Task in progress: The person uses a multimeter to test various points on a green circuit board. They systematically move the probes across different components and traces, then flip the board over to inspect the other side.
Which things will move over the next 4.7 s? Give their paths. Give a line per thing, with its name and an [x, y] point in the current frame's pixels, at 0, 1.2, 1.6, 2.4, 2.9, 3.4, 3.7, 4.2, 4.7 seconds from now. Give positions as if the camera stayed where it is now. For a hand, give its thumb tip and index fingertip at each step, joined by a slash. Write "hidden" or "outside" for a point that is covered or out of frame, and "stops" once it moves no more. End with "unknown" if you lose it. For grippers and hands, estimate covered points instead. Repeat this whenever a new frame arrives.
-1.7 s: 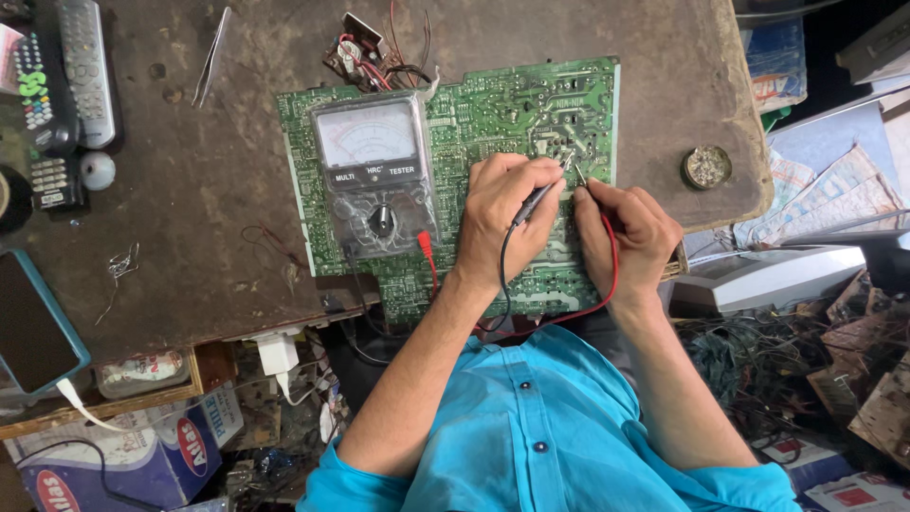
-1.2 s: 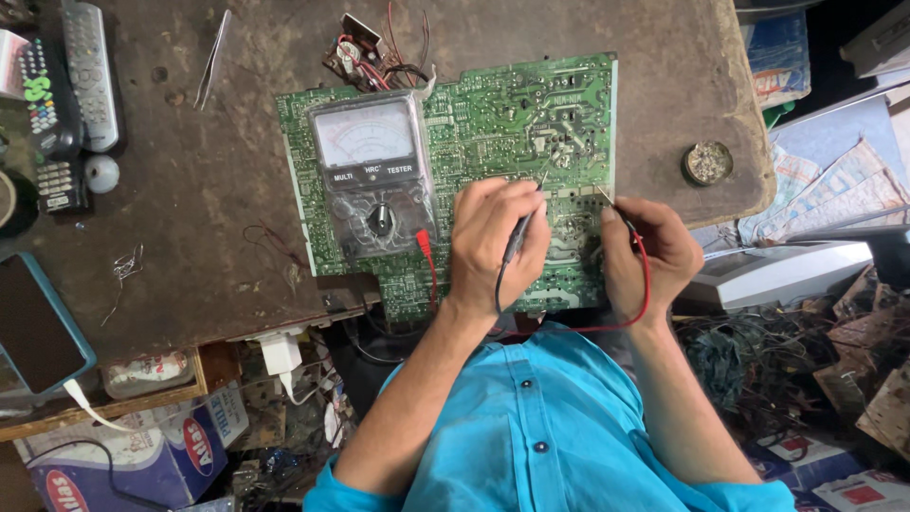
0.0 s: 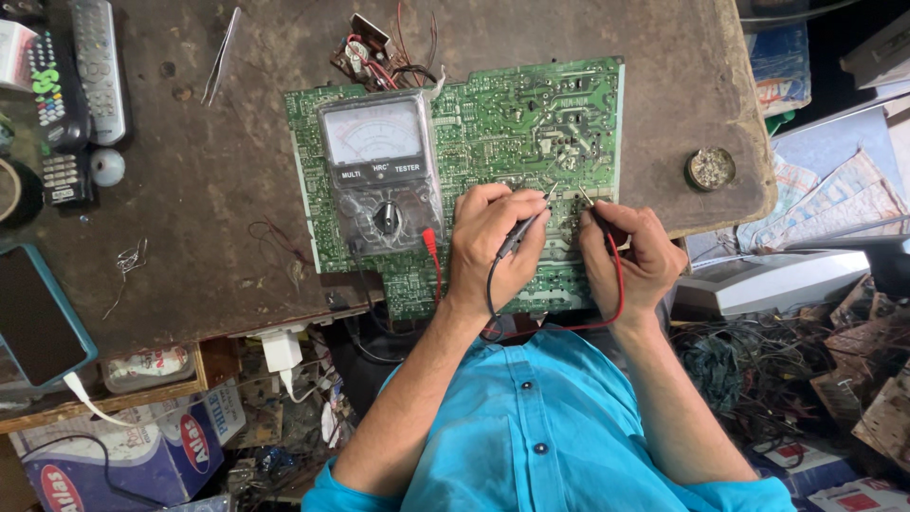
black multimeter probe: [520, 230] [519, 233] [521, 230] [525, 211] [524, 211] [523, 211] [523, 245] [509, 275] [505, 245]
red-lead multimeter probe: [600, 219] [584, 193] [584, 193] [586, 215] [579, 215] [579, 214] [606, 229] [637, 275] [607, 259]
left hand: [545, 216]/[541, 204] [541, 221]/[542, 208] [542, 220]/[540, 209] [549, 201]/[542, 185] [549, 203]/[543, 187] [552, 200]/[545, 186] [548, 228]/[541, 216] [538, 259]/[523, 245] [529, 226]/[520, 220]
right hand: [589, 215]/[601, 207] [567, 188]/[579, 179] [571, 190]/[580, 182] [573, 206]/[585, 200] [565, 211]/[576, 203] [564, 213]/[574, 202] [599, 227]/[609, 218] [628, 276]/[640, 264] [599, 261]/[612, 250]

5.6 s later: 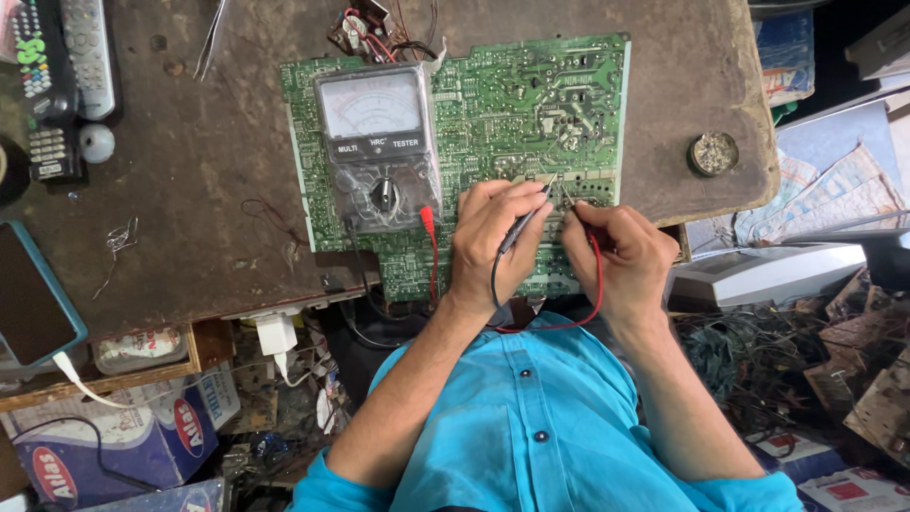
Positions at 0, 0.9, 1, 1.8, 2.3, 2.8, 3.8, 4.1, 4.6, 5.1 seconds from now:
red-lead multimeter probe: [582, 219] [591, 208] [590, 209] [585, 207] [591, 216] [584, 219] [614, 198] [608, 190] [605, 188] [630, 173]
left hand: [547, 209]/[540, 196] [546, 218]/[543, 203] [545, 216]/[543, 203] [547, 218]/[544, 203] [544, 221]/[540, 209] [544, 225]/[541, 212] [546, 226]/[546, 213] stops
right hand: [568, 217]/[583, 207] [579, 201]/[589, 197] [581, 199]/[589, 196] [574, 205]/[583, 197] [580, 211]/[590, 205] [573, 217]/[582, 209] [599, 197]/[605, 181] [595, 188]/[594, 173] [596, 191]/[589, 173] [615, 170]/[618, 155]

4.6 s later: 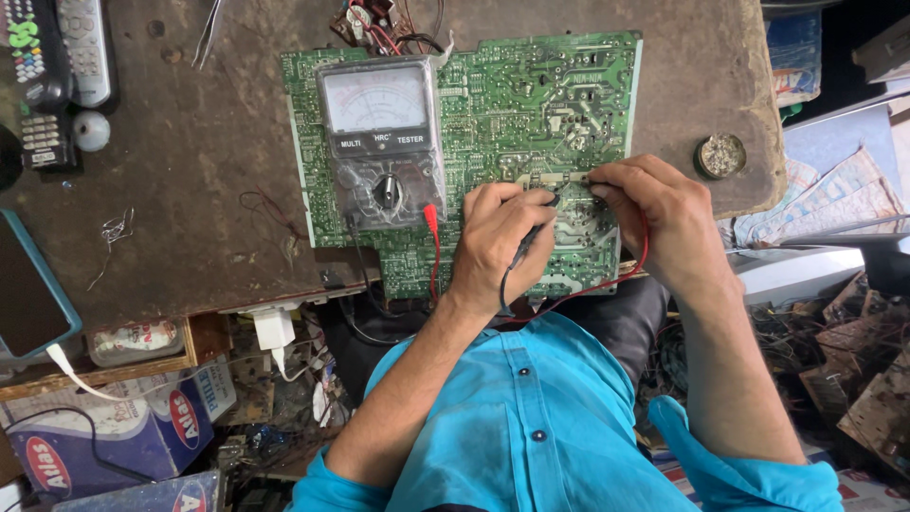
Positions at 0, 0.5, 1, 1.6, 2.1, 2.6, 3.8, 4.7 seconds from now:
black multimeter probe: [530, 235] [531, 231] [534, 232] [536, 229] [532, 229] [530, 227] [535, 228] [554, 211]
red-lead multimeter probe: [611, 189] [637, 174] [627, 172] [618, 167] [636, 162] [603, 201] [629, 214] [645, 199]
left hand: [549, 226]/[549, 213] [553, 220]/[552, 208] [555, 223]/[553, 209] [553, 222]/[552, 205] [550, 219]/[548, 204] [548, 218]/[549, 202] [557, 216]/[554, 205] [576, 203]/[576, 189]
right hand: [602, 191]/[595, 173] [622, 171]/[626, 156] [609, 172]/[611, 156] [603, 172]/[600, 155] [618, 163]/[620, 149] [589, 195]/[602, 192] [619, 215]/[632, 207] [633, 194]/[642, 180]

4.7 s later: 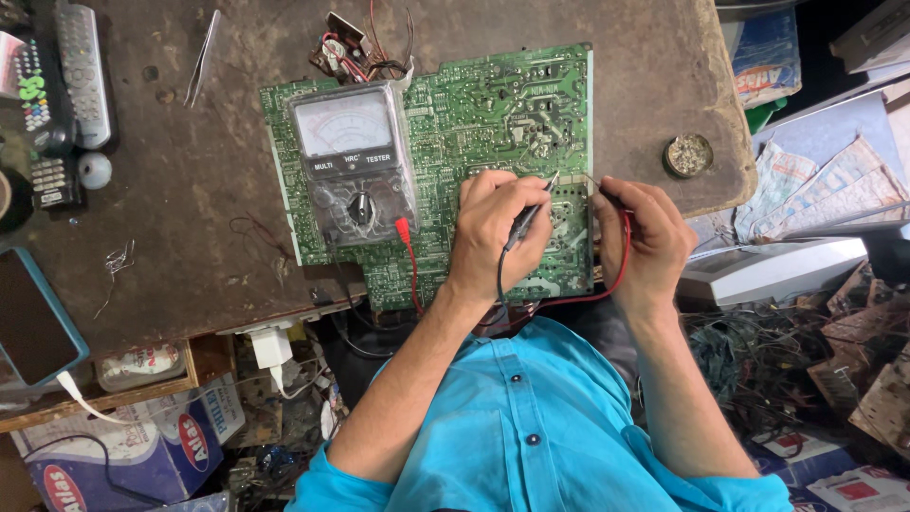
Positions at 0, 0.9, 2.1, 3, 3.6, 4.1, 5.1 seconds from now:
black multimeter probe: [525, 218] [526, 216] [477, 335] [406, 369] [252, 276] [261, 264] [298, 264]
red-lead multimeter probe: [614, 201] [610, 191] [579, 301] [572, 355] [587, 368] [585, 361] [537, 206]
left hand: [547, 209]/[543, 196] [545, 210]/[543, 201] [511, 321]/[498, 308] [437, 346]/[434, 343] [259, 246]/[293, 261] [271, 235]/[295, 247] [309, 235]/[316, 262]
right hand: [602, 197]/[609, 183] [597, 186]/[598, 171] [553, 307]/[560, 287] [559, 353]/[555, 332] [570, 363]/[579, 351] [571, 355]/[577, 342] [527, 204]/[536, 187]

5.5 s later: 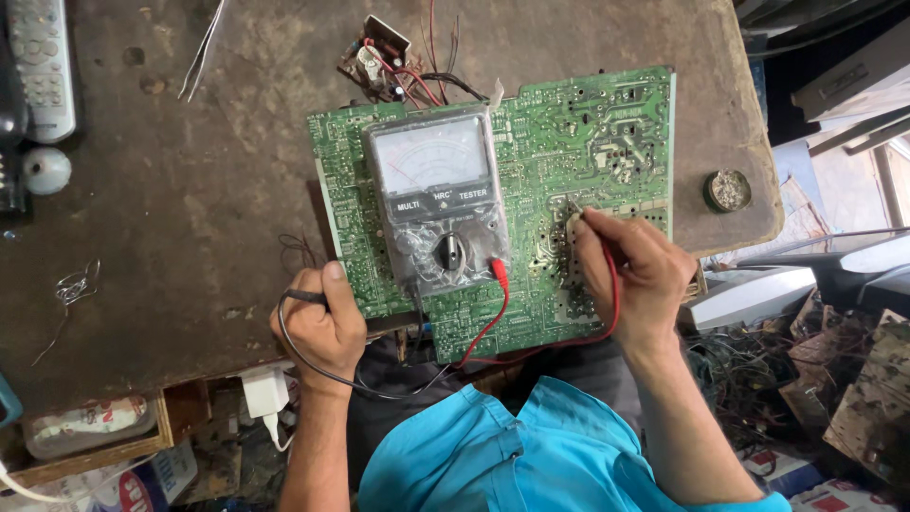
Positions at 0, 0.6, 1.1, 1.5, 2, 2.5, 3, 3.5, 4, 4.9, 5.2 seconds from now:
red-lead multimeter probe: [591, 228] [633, 202] [633, 201] [599, 211] [591, 217] [594, 219] [603, 223] [592, 229] [593, 218] [599, 226] [602, 232]
right hand: [582, 225]/[590, 209] [618, 196]/[627, 189] [614, 193]/[620, 190] [592, 203]/[596, 198] [578, 214]/[584, 206] [587, 226]/[596, 213] [594, 222]/[603, 212] [584, 226]/[593, 214] [583, 220]/[591, 210] [590, 226]/[599, 217] [595, 230]/[602, 221]

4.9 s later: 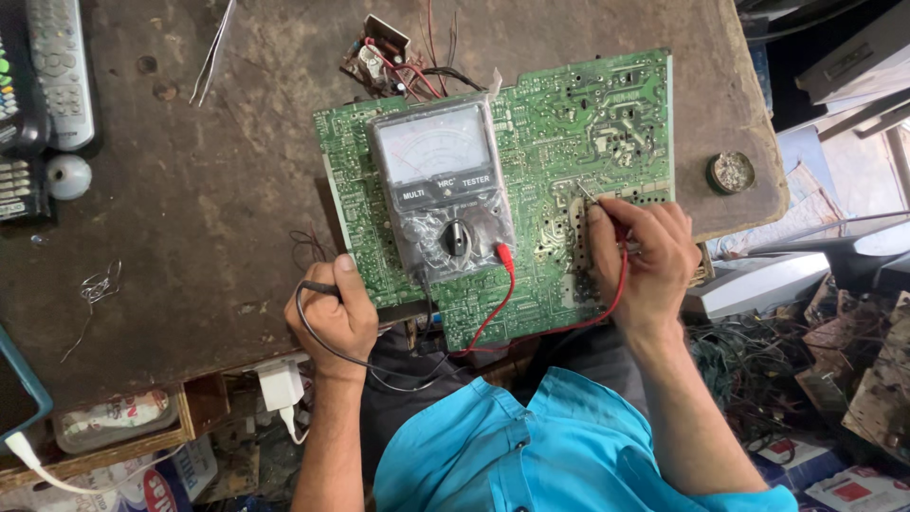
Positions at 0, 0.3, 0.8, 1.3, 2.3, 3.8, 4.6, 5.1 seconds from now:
black multimeter probe: [326, 289] [324, 288] [322, 289] [322, 289] [424, 336] [555, 207] stops
red-lead multimeter probe: [601, 210] [605, 217] [597, 214] [605, 185] [665, 162] [627, 132] [627, 130] [614, 132]
left hand: [341, 258]/[349, 281] [342, 258]/[350, 281] [341, 258]/[348, 279] [342, 258]/[347, 282] [478, 343]/[486, 321] [572, 194]/[562, 178] stops
right hand: [593, 212]/[601, 202] [598, 215]/[605, 206] [589, 214]/[599, 204] [597, 186]/[605, 178] [658, 164]/[664, 149] [611, 139]/[606, 124] [615, 136]/[608, 120] [609, 146]/[596, 128]

